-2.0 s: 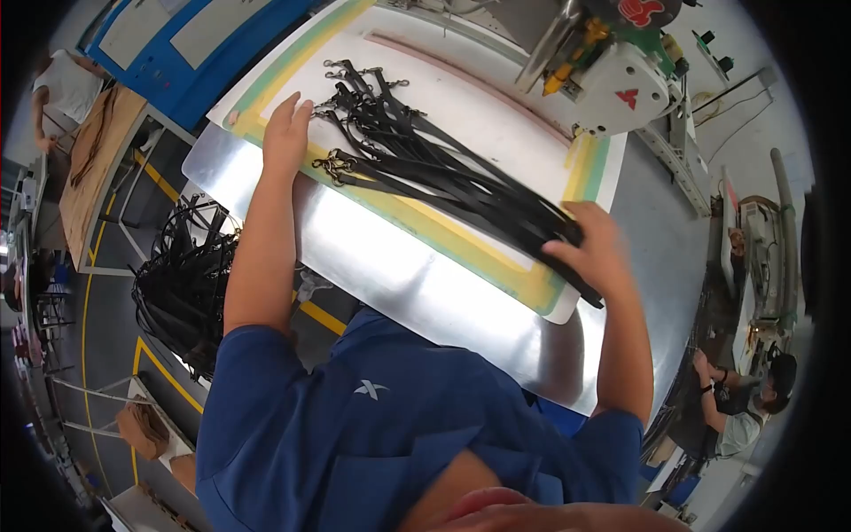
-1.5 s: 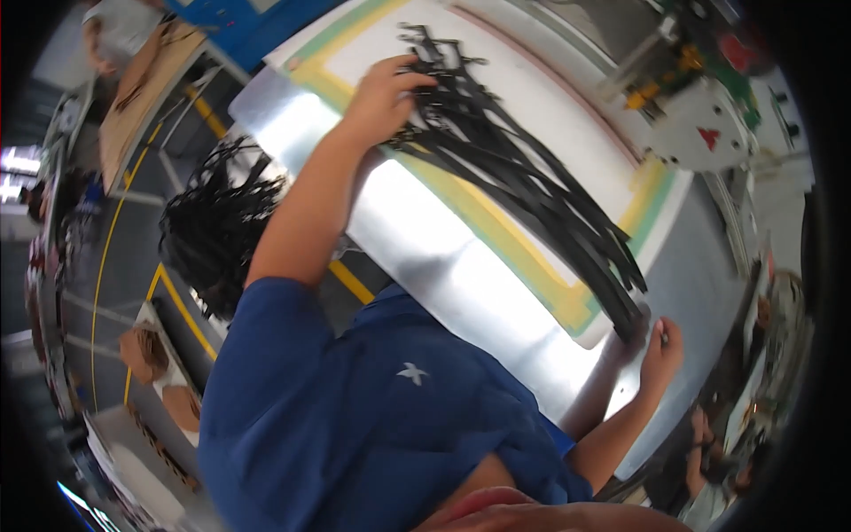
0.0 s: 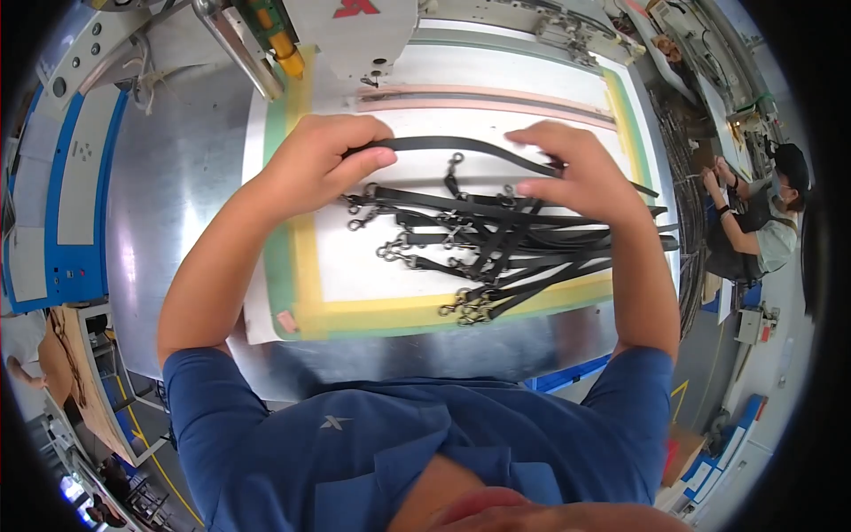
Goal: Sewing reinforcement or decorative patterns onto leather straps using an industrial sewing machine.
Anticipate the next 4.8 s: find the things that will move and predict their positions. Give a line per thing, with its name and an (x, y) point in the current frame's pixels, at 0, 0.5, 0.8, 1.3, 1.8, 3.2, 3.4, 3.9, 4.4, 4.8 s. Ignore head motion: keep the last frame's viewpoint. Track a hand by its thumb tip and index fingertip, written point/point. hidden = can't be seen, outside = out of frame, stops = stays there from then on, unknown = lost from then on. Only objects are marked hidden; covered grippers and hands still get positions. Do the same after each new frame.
black leather strap with metal clasp: (472, 145) (451, 102) (423, 119) (443, 116) (423, 119) (491, 90) (489, 90) (491, 91) (430, 97) (393, 96)
small black thread snips: (555, 164) (478, 140) (436, 130) (547, 118) (432, 123) (414, 110) (411, 111) (407, 115) (463, 110) (430, 97)
left hand: (385, 159)/(380, 149) (367, 126)/(370, 111) (381, 142)/(384, 122) (367, 116)/(360, 122) (364, 114)/(356, 133) (342, 120)/(360, 102) (340, 121)/(363, 101) (337, 119)/(366, 98) (341, 124)/(367, 99) (343, 122)/(371, 96)
right hand: (524, 181)/(519, 145) (577, 117)/(580, 94) (427, 136)/(411, 108) (539, 128)/(531, 123) (422, 128)/(418, 107) (424, 108)/(392, 99) (418, 104)/(391, 102) (415, 105)/(387, 102) (468, 99)/(450, 98) (397, 100)/(416, 74)

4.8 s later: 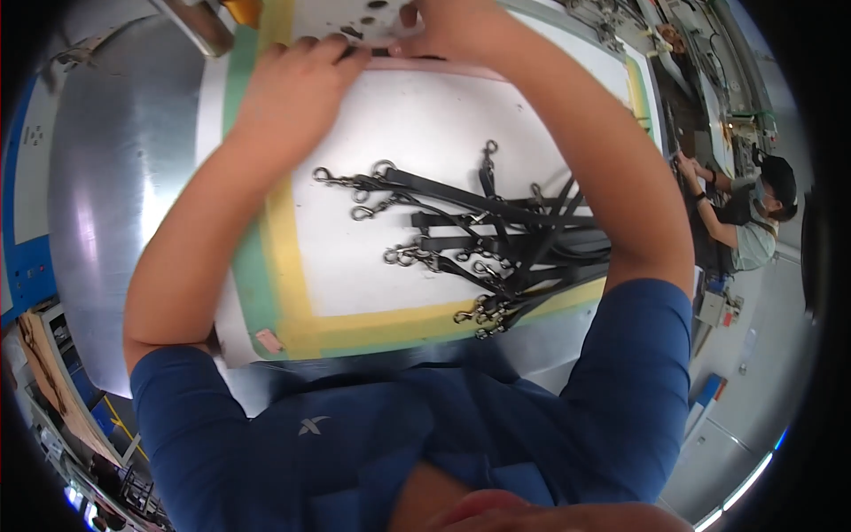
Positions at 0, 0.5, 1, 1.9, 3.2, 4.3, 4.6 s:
black leather strap with metal clasp: (386, 52) (468, 60) (499, 66) (489, 65) (510, 65) (502, 63) (502, 64)
small black thread snips: (432, 57) hidden hidden hidden (416, 87) stops
left hand: (320, 82)/(358, 50) (298, 76)/(339, 46) (297, 79)/(340, 48) (332, 85)/(355, 47) (348, 96)/(346, 51) (353, 95)/(351, 51) (358, 95)/(353, 52)
right hand: (391, 57)/(416, 26) (572, 86)/(594, 74) (625, 116)/(649, 116) (565, 105)/(543, 85) (436, 80)/(417, 60) stops

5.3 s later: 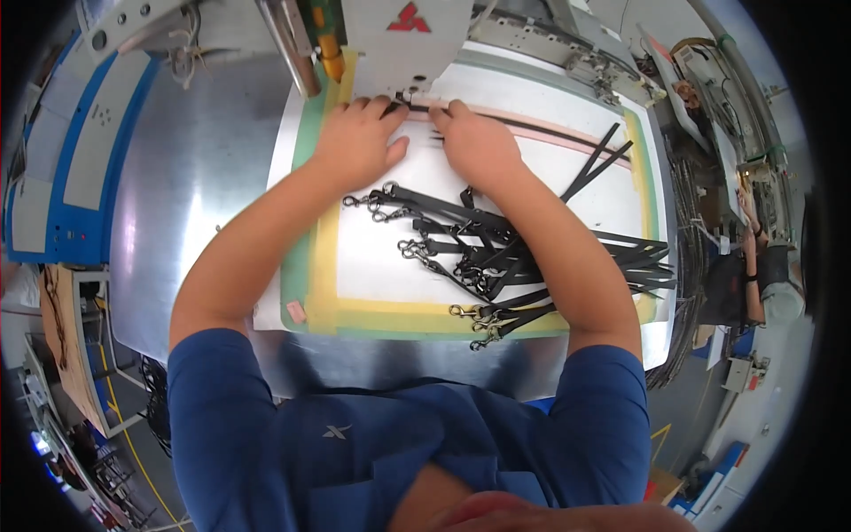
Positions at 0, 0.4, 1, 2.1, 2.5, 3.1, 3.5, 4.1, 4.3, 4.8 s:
black leather strap with metal clasp: (516, 124) (482, 116) (482, 115) (501, 116) (510, 119) (507, 118) (483, 114) (477, 115) (479, 114) (471, 112)
small black thread snips: (439, 136) (493, 138) (472, 137) (538, 152) (551, 155) (572, 162) (563, 162) stops
left hand: (399, 141)/(401, 111) (394, 142)/(393, 109) (423, 150)/(412, 109) (481, 157)/(462, 113) (490, 158)/(474, 113) (505, 158)/(482, 116) (533, 174)/(516, 122) (537, 177)/(523, 124) (541, 178)/(530, 127) (539, 178)/(530, 127)
right hand: (456, 133)/(444, 111) (508, 143)/(493, 123) (492, 141)/(475, 119) (555, 152)/(541, 130) (568, 156)/(554, 134) (587, 164)/(572, 141) (579, 163)/(564, 140) (584, 163)/(571, 148) (580, 161)/(565, 143) (577, 163)/(562, 143)

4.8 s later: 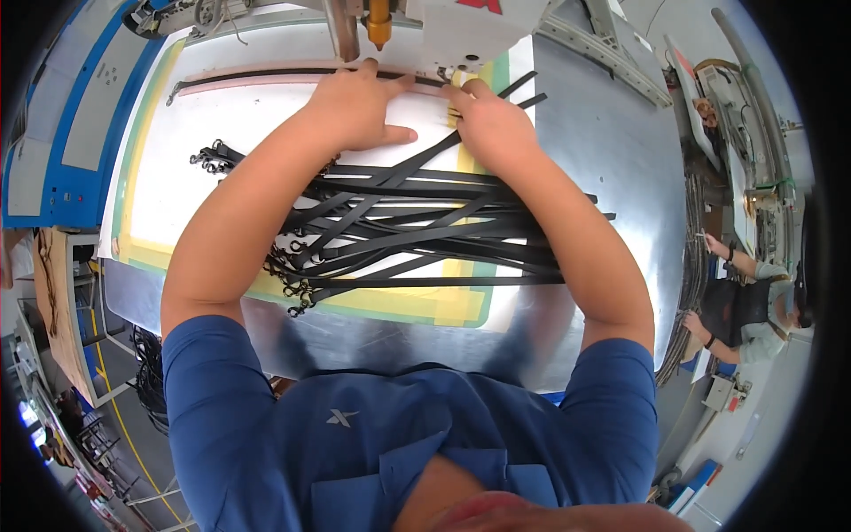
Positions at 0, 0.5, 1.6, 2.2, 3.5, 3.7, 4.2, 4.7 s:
black leather strap with metal clasp: (299, 70) (302, 72) (285, 71) (289, 70) (323, 73) (307, 75) (356, 72) (353, 73)
bundle of black leather straps with clasps: (379, 215) (379, 215) (379, 215) (389, 212) (280, 212) stops
small black thread snips: (455, 112) (461, 111) (482, 83) hidden hidden (318, 97) (305, 78) (290, 95)
left hand: (407, 133)/(405, 80) (268, 102)/(263, 78) (259, 83)/(258, 74) (265, 91)/(262, 71) (229, 144)/(236, 113) (265, 125)/(270, 82) (243, 104)/(242, 78) (251, 111)/(253, 77)
right hand: (468, 117)/(452, 96) (472, 116)/(456, 96) (477, 91)/(475, 70) (473, 232)/(473, 164) (315, 199)/(334, 135) (300, 119)/(318, 90) (312, 82)/(305, 74) (303, 93)/(289, 85)

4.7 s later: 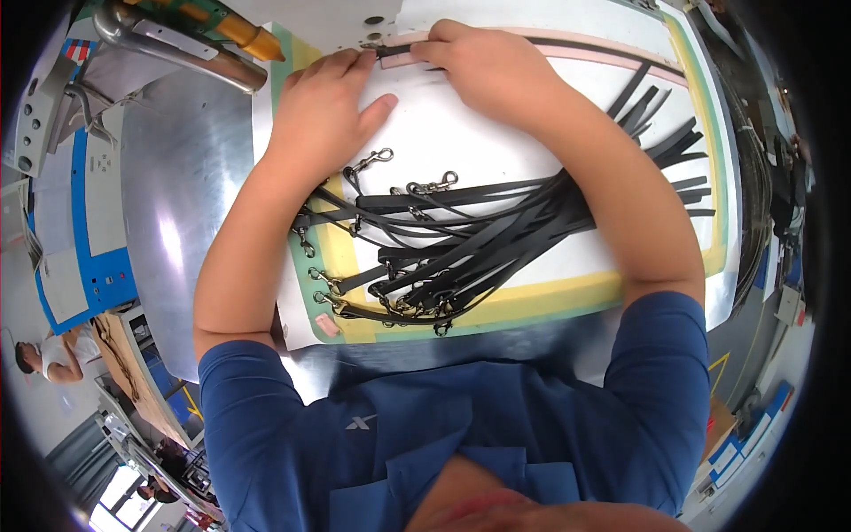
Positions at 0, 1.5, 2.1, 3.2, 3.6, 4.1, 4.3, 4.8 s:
black leather strap with metal clasp: (545, 41) (542, 42) (560, 43) (573, 44) (514, 38) (508, 37) (501, 37) (488, 36)
small black thread snips: (437, 69) (443, 73) (463, 60) (492, 61) (534, 58) (516, 61) (516, 61) (556, 63)
left hand: (386, 96)/(367, 52) (396, 95)/(370, 55) (402, 95)/(374, 56) (410, 91)/(384, 56) (427, 93)/(392, 50) (475, 94)/(437, 42) (483, 93)/(445, 44) (481, 87)/(439, 41)
right hand: (460, 64)/(428, 56) (463, 68)/(432, 53) (484, 57)/(451, 49) (514, 59)/(488, 46) (558, 59)/(526, 44) (542, 60)/(511, 46) (546, 64)/(512, 46) (624, 74)/(598, 53)

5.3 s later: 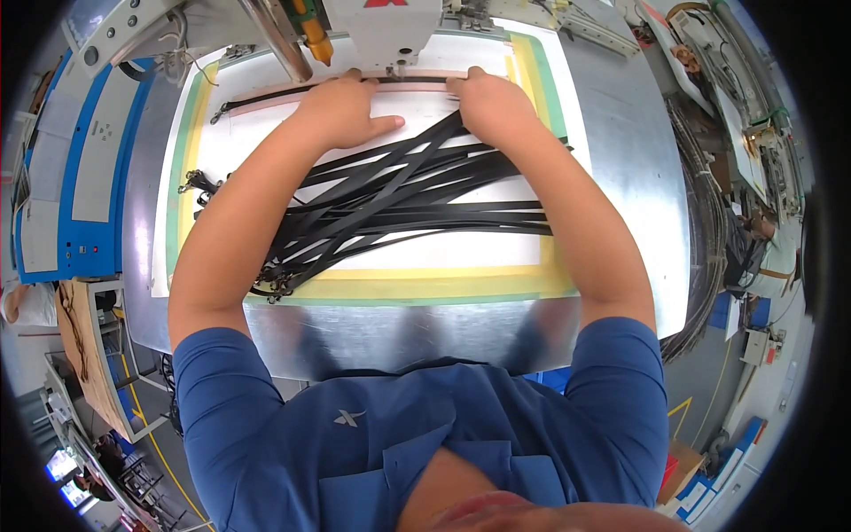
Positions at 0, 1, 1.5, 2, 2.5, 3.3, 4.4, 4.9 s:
black leather strap with metal clasp: (372, 80) (331, 83) (336, 82) (330, 81) (285, 89) (295, 142) (296, 218) (658, 149)
small black thread snips: (455, 98) (477, 103) (488, 105) hidden hidden (477, 111) (439, 115) hidden
left hand: (396, 122)/(372, 85) (435, 122)/(405, 84) (458, 127)/(432, 79) (329, 126)/(326, 96) (192, 110)/(179, 115) (145, 219)/(146, 251) (161, 304)/(172, 333) (242, 220)/(243, 205)
right hand: (473, 102)/(457, 89) (493, 99)/(471, 90) (493, 105)/(478, 94) (465, 123)/(463, 118) (449, 142)/(456, 133) (473, 129)/(470, 106) (434, 131)/(430, 115) unknown

